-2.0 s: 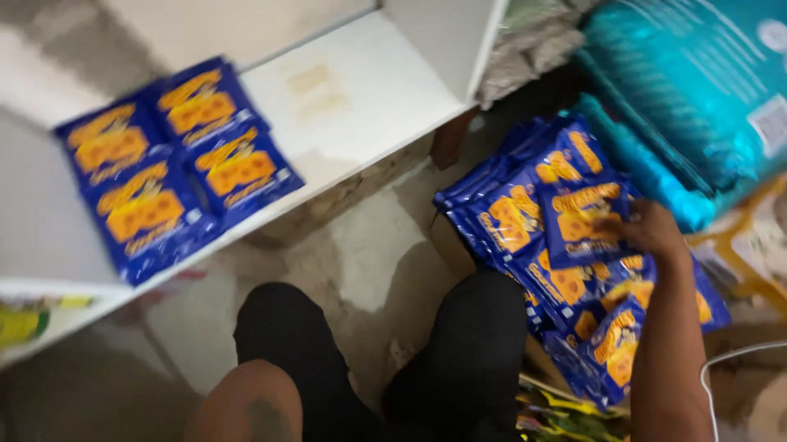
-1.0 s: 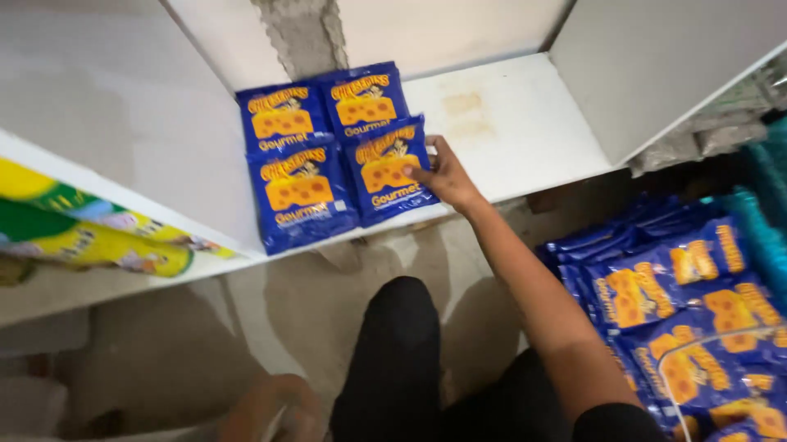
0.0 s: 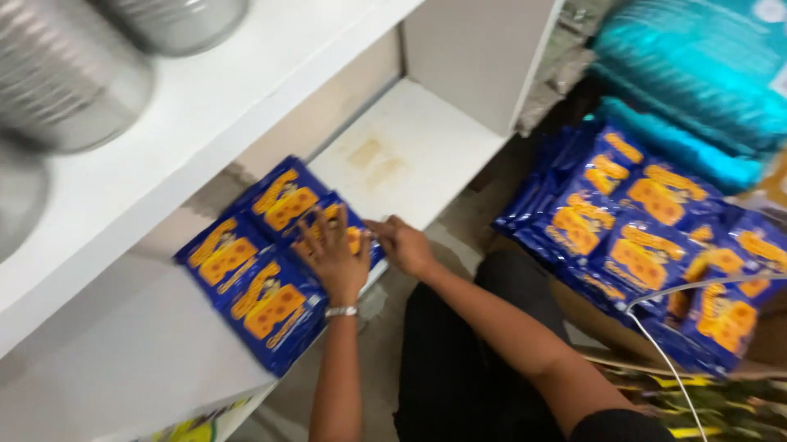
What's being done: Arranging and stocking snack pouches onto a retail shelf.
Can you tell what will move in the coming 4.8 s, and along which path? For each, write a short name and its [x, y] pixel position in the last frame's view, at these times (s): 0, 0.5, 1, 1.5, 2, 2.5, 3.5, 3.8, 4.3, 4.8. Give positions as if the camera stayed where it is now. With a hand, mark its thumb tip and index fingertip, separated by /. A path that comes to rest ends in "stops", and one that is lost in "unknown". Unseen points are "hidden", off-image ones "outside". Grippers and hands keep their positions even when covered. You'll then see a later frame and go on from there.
blue Cheesemiss snack pouch: [334, 241] [346, 248] [345, 260] stops
blue Cheesemiss snack pouch: [578, 227] [578, 227] [611, 223] [609, 225] [557, 250] [434, 190] [340, 157] [346, 163] stops
blue Cheesemiss snack pouch: [605, 174] [605, 174] [605, 174] [605, 174] [605, 174] [605, 174] [605, 174] [605, 174] [620, 195] [609, 230]
left hand: [368, 232]/[342, 206] [373, 235]/[344, 211] [378, 242]/[346, 215] [539, 228]/[563, 223] [488, 227]/[538, 207] [423, 206]/[388, 188] [388, 162]/[346, 149] [411, 176]/[366, 160] [562, 227]/[563, 213] [532, 223]/[565, 222]
right hand: [379, 236]/[367, 220] [395, 243]/[384, 232] [562, 246]/[581, 208] [597, 255]/[587, 233] [539, 239]/[551, 198] [440, 197]/[436, 171] [416, 187]/[411, 163] [437, 201]/[424, 186] [582, 211]/[608, 195] [603, 234]/[608, 232]

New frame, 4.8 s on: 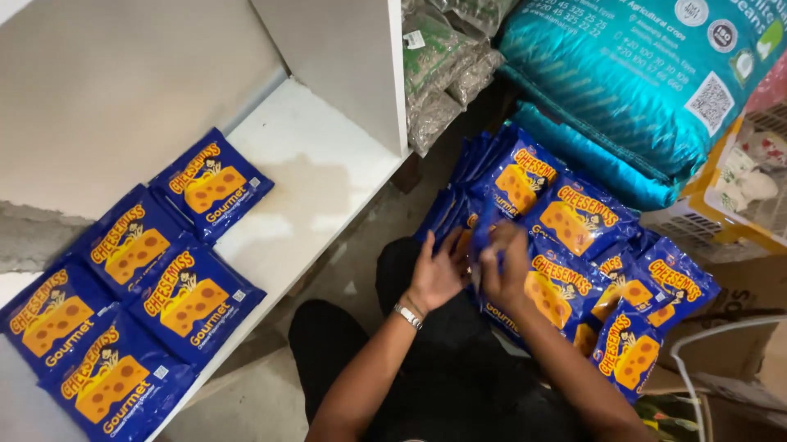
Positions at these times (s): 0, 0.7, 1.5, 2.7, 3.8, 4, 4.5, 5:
blue Cheesemiss snack pouch: [488, 243] [383, 265] [257, 223] [265, 222] [259, 237] stops
blue Cheesemiss snack pouch: [474, 243] [474, 243] [474, 243] [474, 243] [450, 254] [433, 269] [385, 273] [296, 222]
left hand: [428, 233]/[464, 230] [334, 269]/[375, 235] [287, 239]/[252, 217] [304, 216]/[266, 194] [412, 227]/[435, 220] [417, 246]/[441, 229] [327, 242]/[384, 220] [289, 226]/[251, 204]
right hand: [482, 248]/[488, 245] [407, 248]/[416, 207] [303, 213]/[270, 198] [378, 235]/[359, 213] [455, 264]/[459, 254] [413, 291]/[400, 256] [396, 262]/[401, 212] [339, 212]/[336, 190]

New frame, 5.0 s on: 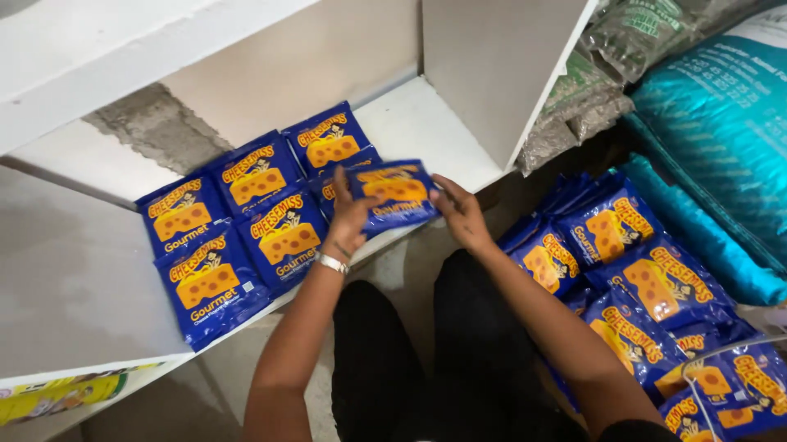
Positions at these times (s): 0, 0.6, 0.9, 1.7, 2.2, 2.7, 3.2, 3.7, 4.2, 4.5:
blue Cheesemiss snack pouch: [392, 194] [325, 133] stops
blue Cheesemiss snack pouch: [612, 228] [612, 228] [612, 228] [612, 228] [605, 220] [570, 235] [491, 253] [378, 183] [357, 185] [356, 184]
left hand: [383, 196]/[354, 167] [314, 140]/[298, 111] [367, 138]/[348, 116] [432, 161]/[426, 131] [558, 249]/[562, 241] [560, 269]/[557, 224] [479, 263]/[497, 250] [339, 184]/[336, 156] [358, 195]/[329, 167] [386, 186]/[367, 160]
right hand: [432, 196]/[433, 177] [402, 210]/[411, 176] [402, 211]/[410, 176] [456, 223]/[458, 187] [608, 216]/[654, 185] [582, 232]/[581, 225] [498, 260]/[508, 223] [406, 183]/[411, 153] [382, 183]/[385, 152] [391, 187]/[391, 163]

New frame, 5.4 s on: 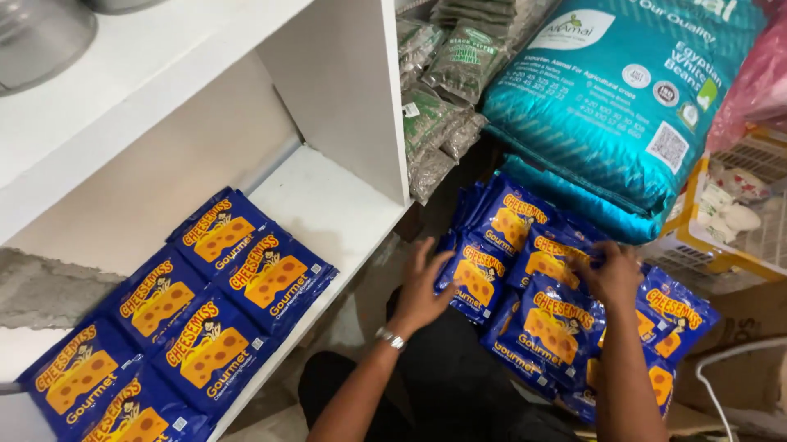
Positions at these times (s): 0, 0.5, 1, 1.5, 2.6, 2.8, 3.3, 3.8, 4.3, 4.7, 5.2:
blue Cheesemiss snack pouch: [559, 262] [504, 264] [412, 257] [354, 207] [288, 182] [292, 160] [308, 175] stops
blue Cheesemiss snack pouch: [553, 329] [553, 329] [553, 329] [553, 329] [553, 329] [553, 329] [570, 333] [513, 310] [473, 296] [487, 286] [414, 257]
left hand: [458, 282]/[449, 252] [489, 284]/[485, 259] [403, 269]/[376, 238] [394, 224]/[369, 198] [324, 178]/[296, 156] [325, 172]/[295, 150] [483, 284]/[485, 259] [480, 284]/[515, 294] [433, 283]/[474, 269] [422, 277]/[450, 255] [402, 265]/[417, 253]
right hand: [571, 258]/[598, 248] [534, 254]/[546, 260] [438, 266]/[433, 246] [406, 232]/[401, 210] [399, 302]/[393, 292] [410, 290]/[411, 283] [565, 302]/[574, 290] [487, 278]/[490, 260] [441, 322]/[437, 274] [431, 325]/[425, 271] [436, 253]/[434, 223]

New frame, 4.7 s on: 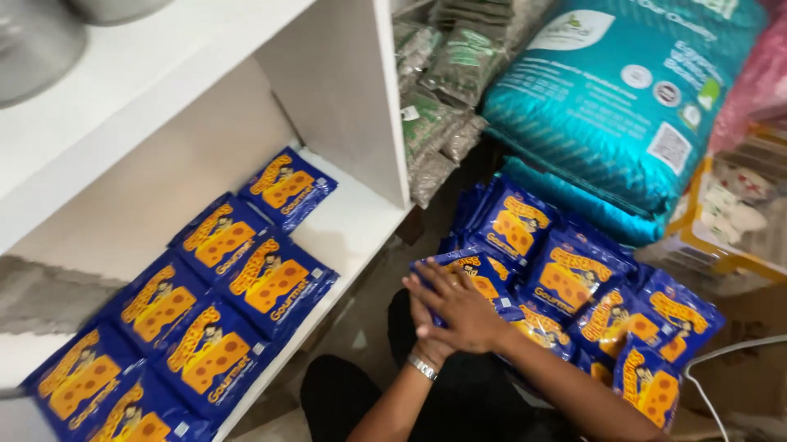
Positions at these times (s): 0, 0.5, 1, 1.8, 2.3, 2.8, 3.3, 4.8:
blue Cheesemiss snack pouch: [467, 290] [397, 263] [337, 210] [317, 227] stops
blue Cheesemiss snack pouch: [569, 277] [569, 277] [569, 277] [569, 277] [569, 277] [559, 267] [465, 294] [316, 268]
left hand: [410, 281]/[438, 259] [390, 270]/[405, 258] [325, 225]/[277, 206] [395, 296]/[363, 260] [458, 320]/[454, 293] [466, 297]/[465, 284] [441, 276]/[484, 273] [326, 282]/[326, 262]
right hand: [419, 329]/[411, 275] [422, 257]/[421, 227] [350, 206]/[336, 172] [372, 262]/[369, 238] [536, 274]/[581, 237] [528, 270]/[550, 265] [443, 278]/[452, 233] [355, 247]/[352, 218]

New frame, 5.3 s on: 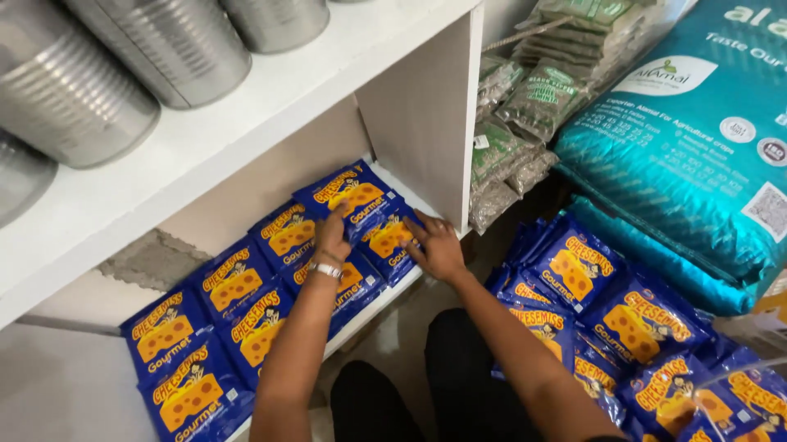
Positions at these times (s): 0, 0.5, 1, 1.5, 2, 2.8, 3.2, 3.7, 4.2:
blue Cheesemiss snack pouch: [352, 200] [358, 185] [347, 187] [351, 189] stops
blue Cheesemiss snack pouch: [536, 340] [536, 340] [536, 340] [536, 340] [536, 340] [543, 339] [487, 309] [391, 228] [386, 241]
left hand: [347, 200]/[350, 201] [395, 183]/[369, 164] [393, 197]/[378, 176] [393, 203]/[382, 179] [429, 221]/[407, 190] [525, 335]/[510, 331] [476, 315]/[462, 313] [361, 261]/[336, 243] [393, 230]/[380, 210]
right hand: [404, 243]/[406, 217] [401, 239]/[405, 214] [404, 240]/[406, 216] [410, 242]/[410, 219] [420, 249]/[414, 223] [532, 390]/[533, 325] [514, 342]/[488, 297] [410, 239]/[381, 227] [416, 257]/[386, 231]

